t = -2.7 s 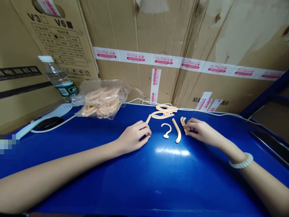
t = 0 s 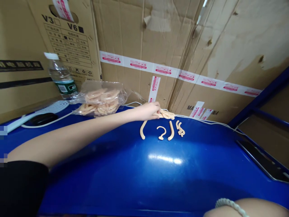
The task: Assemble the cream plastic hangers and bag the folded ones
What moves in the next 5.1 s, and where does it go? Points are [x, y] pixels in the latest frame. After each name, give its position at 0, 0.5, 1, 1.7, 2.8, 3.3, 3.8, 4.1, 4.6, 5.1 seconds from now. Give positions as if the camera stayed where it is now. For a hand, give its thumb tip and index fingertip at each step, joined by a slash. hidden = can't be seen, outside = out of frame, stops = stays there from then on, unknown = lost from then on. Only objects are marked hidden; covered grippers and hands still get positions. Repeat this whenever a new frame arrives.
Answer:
cream folding plastic hanger: [165, 115] [156, 126] [148, 124] [157, 140] [151, 140] [152, 141] [153, 142] [143, 157] [138, 169] [135, 160]
left hand: [159, 117]/[158, 116] [149, 133]/[150, 130] [145, 129]/[145, 129] [149, 148]/[152, 143] [142, 129]/[144, 133] [142, 128]/[142, 134] [152, 140]/[150, 147] [152, 149]/[152, 147] [150, 151]/[150, 158] [151, 145]/[148, 156]

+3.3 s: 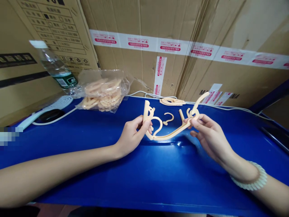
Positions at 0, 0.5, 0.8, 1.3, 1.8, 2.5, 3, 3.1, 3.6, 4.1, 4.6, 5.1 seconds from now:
cream folding plastic hanger: [163, 134] [164, 135] [154, 152] [149, 163] [145, 154] [147, 145] [150, 141] [151, 141] [152, 141] [155, 143] [162, 135] [158, 135]
left hand: [151, 121]/[150, 127] [163, 134]/[161, 141] [164, 144]/[163, 141] [162, 146]/[161, 152] [162, 139]/[159, 150] [160, 131]/[162, 132] [158, 126]/[162, 125] [158, 128]/[162, 125] [153, 115]/[159, 121] [151, 114]/[151, 119] [161, 130]/[161, 137] [160, 130]/[156, 138]
right hand: [188, 120]/[192, 122] [175, 133]/[176, 132] [173, 138]/[172, 138] [176, 149]/[167, 148] unknown

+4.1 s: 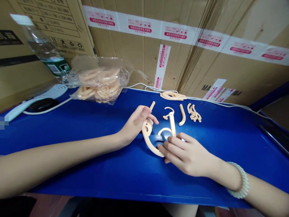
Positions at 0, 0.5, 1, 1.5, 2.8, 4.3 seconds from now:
cream folding plastic hanger: [156, 137] [162, 129] [159, 129] [154, 131] [153, 127] [159, 128]
curved cream hanger arm: hidden hidden hidden [188, 126] [185, 116] [186, 115]
left hand: [153, 106]/[152, 113] [163, 125]/[162, 131] [162, 124]/[157, 133] [161, 122]/[156, 135] [160, 118]/[156, 131] [159, 129]/[165, 124]
right hand: [164, 156]/[159, 146] [163, 153]/[161, 143] [169, 149]/[164, 147] [173, 139]/[170, 143] [184, 125]/[180, 121] [177, 129]/[173, 129]

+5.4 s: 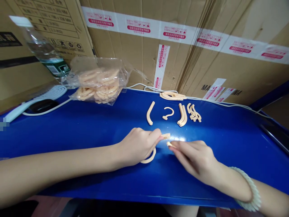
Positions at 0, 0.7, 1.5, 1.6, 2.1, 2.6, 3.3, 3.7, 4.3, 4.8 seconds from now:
cream folding plastic hanger: [156, 145] [152, 135] [155, 133] [156, 132] [149, 130] [143, 126] [144, 125] [144, 125] [147, 110] [148, 111]
cream hanger end piece: [174, 146] [194, 112] [196, 113] [196, 113] [196, 113] [196, 113] [196, 113] [196, 113] [196, 113] hidden
cream hanger hook: hidden hidden [172, 124] [175, 124] [178, 131] [178, 130] [176, 130] [174, 133] [178, 125] [170, 111]
left hand: [162, 137]/[154, 143] [156, 120]/[153, 121] [157, 120]/[154, 113] [155, 121]/[149, 105] [168, 151]/[160, 148] [167, 149]/[159, 149] [168, 151]/[160, 151] [164, 149]/[159, 151] [146, 120]/[149, 122] [150, 126]/[153, 125]
right hand: [175, 145]/[173, 150] [199, 114]/[191, 114] [173, 144]/[168, 142] [172, 144]/[169, 143] [169, 149]/[169, 150] [168, 153]/[167, 151] [167, 156]/[165, 153] [167, 158]/[165, 154] [174, 138]/[171, 133] [167, 119]/[165, 117]

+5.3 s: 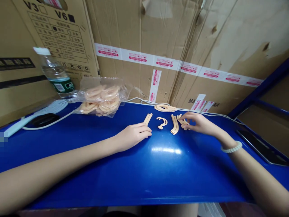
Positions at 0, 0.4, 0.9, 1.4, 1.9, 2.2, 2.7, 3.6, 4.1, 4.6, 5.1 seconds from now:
cream folding plastic hanger: [165, 107] [165, 107] [165, 107] [169, 109] [169, 109] [174, 108] [167, 139] [160, 130] [160, 136] [154, 155] [152, 158]
cream hanger end piece: hidden hidden hidden hidden hidden hidden hidden hidden hidden [183, 136] [183, 142]
left hand: [148, 135]/[151, 136] [148, 129]/[151, 130] [158, 115]/[161, 114] [169, 113]/[172, 106] [170, 113]/[173, 108] [173, 114]/[177, 106] [166, 140]/[167, 129] [152, 124]/[152, 123] [161, 135]/[160, 135] [165, 145]/[162, 142] [163, 142]/[162, 150]
right hand: [181, 127]/[178, 121] [184, 129]/[182, 126] [179, 129]/[175, 125] [177, 131]/[172, 129] [176, 131]/[172, 130] [178, 128]/[175, 124] [172, 132]/[174, 139] [180, 125]/[180, 128] [174, 132]/[174, 129] [169, 140]/[169, 141] [173, 142]/[166, 144]

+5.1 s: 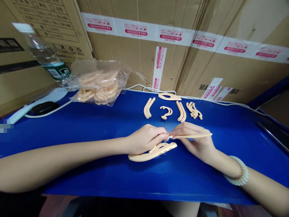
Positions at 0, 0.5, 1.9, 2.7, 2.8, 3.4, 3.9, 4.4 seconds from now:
cream folding plastic hanger: [153, 152] [153, 153] [153, 136] [155, 135] [156, 135] [163, 125] [161, 128] [160, 127]
cream hanger end piece: [192, 136] [194, 156] [198, 111] stops
left hand: [167, 135]/[166, 142] [167, 136]/[163, 144] [162, 120]/[165, 122] [162, 116]/[165, 116] [158, 110]/[164, 114] [166, 122]/[163, 133] [163, 119]/[161, 133] [164, 119]/[159, 129]
right hand: [179, 136]/[170, 138] [176, 142]/[170, 146] [202, 110]/[197, 109] [167, 152]/[160, 151] [167, 152]/[162, 151] [170, 141]/[168, 145] [172, 137]/[169, 139] [174, 138]/[172, 143]

